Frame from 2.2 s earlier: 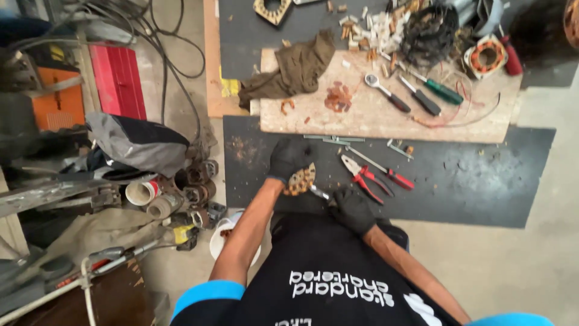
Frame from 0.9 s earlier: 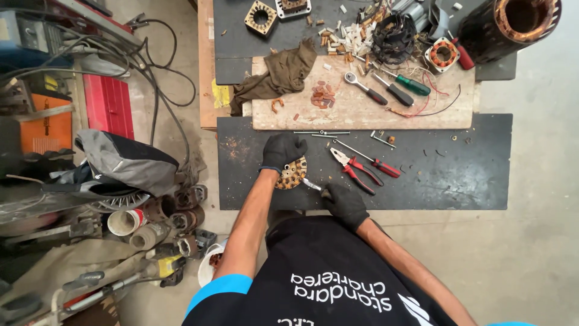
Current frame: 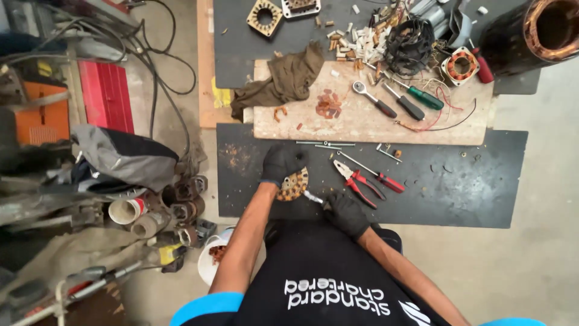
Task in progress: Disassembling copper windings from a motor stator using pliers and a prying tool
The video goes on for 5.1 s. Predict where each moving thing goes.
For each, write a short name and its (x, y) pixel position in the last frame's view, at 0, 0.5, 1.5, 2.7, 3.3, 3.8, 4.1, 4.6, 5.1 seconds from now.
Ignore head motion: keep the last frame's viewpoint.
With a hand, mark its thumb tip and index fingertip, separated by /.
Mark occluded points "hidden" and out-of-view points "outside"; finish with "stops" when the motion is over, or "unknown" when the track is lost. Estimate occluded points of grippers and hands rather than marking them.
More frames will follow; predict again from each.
black-handled cutting pliers: (326, 205) (327, 202) (327, 202) (328, 201) (326, 201) (324, 200) (326, 204) (329, 198) (334, 195)

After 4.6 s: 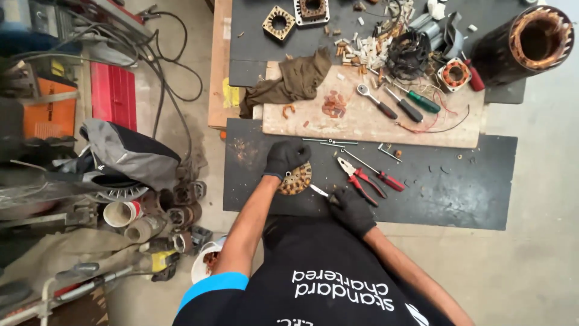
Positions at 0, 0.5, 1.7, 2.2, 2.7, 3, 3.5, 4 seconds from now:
round stator with copper windings: (294, 177) (296, 180) (284, 204) (299, 183) (295, 195) (291, 193) (289, 191) (296, 185)
black-handled cutting pliers: (331, 198) (337, 195) (342, 190) stops
red-handled screwdriver: (375, 171) (375, 171) (372, 171) (377, 167) (345, 216) (334, 222) (333, 212) (329, 214)
left hand: (309, 151)/(304, 151) (308, 150)/(299, 155) (266, 174)/(273, 187) (296, 161)/(291, 169) (286, 182)/(281, 187) (283, 180)/(282, 188) (281, 172)/(281, 180) (277, 167)/(280, 175)
right hand: (329, 209)/(333, 194) (330, 204)/(337, 195) (371, 191)/(378, 180) (377, 186)/(382, 176) (352, 229)/(347, 216) (349, 239)/(344, 223) (341, 223)/(338, 224) (335, 214)/(342, 224)

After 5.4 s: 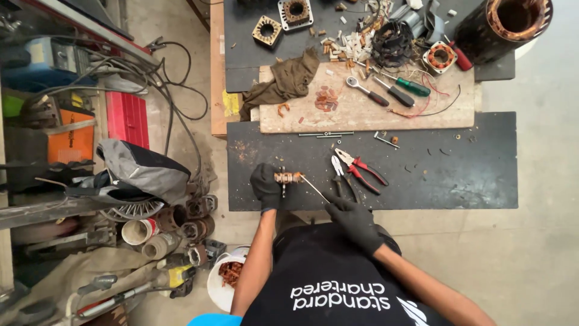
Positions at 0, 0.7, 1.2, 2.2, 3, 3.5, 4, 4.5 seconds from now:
red-handled screwdriver: (326, 200) (324, 192) (331, 185) (345, 203) (406, 158) stops
red-handled combination pliers: (358, 168) (358, 168) (358, 168) (358, 168) (362, 168) (372, 179) (330, 203) (314, 207)
left hand: (269, 165)/(275, 172) (278, 158)/(274, 157) (278, 163)/(275, 166) (276, 161)/(272, 162) (279, 163)/(276, 161) (277, 164)/(275, 158) (270, 169)/(266, 154) (271, 164)/(266, 153)
right hand: (324, 204)/(325, 196) (320, 198)/(320, 191) (327, 193)/(328, 184) (346, 202)/(349, 198) (360, 185)/(372, 165) (372, 193)/(373, 188) (334, 226)/(321, 216) (327, 221)/(309, 221)

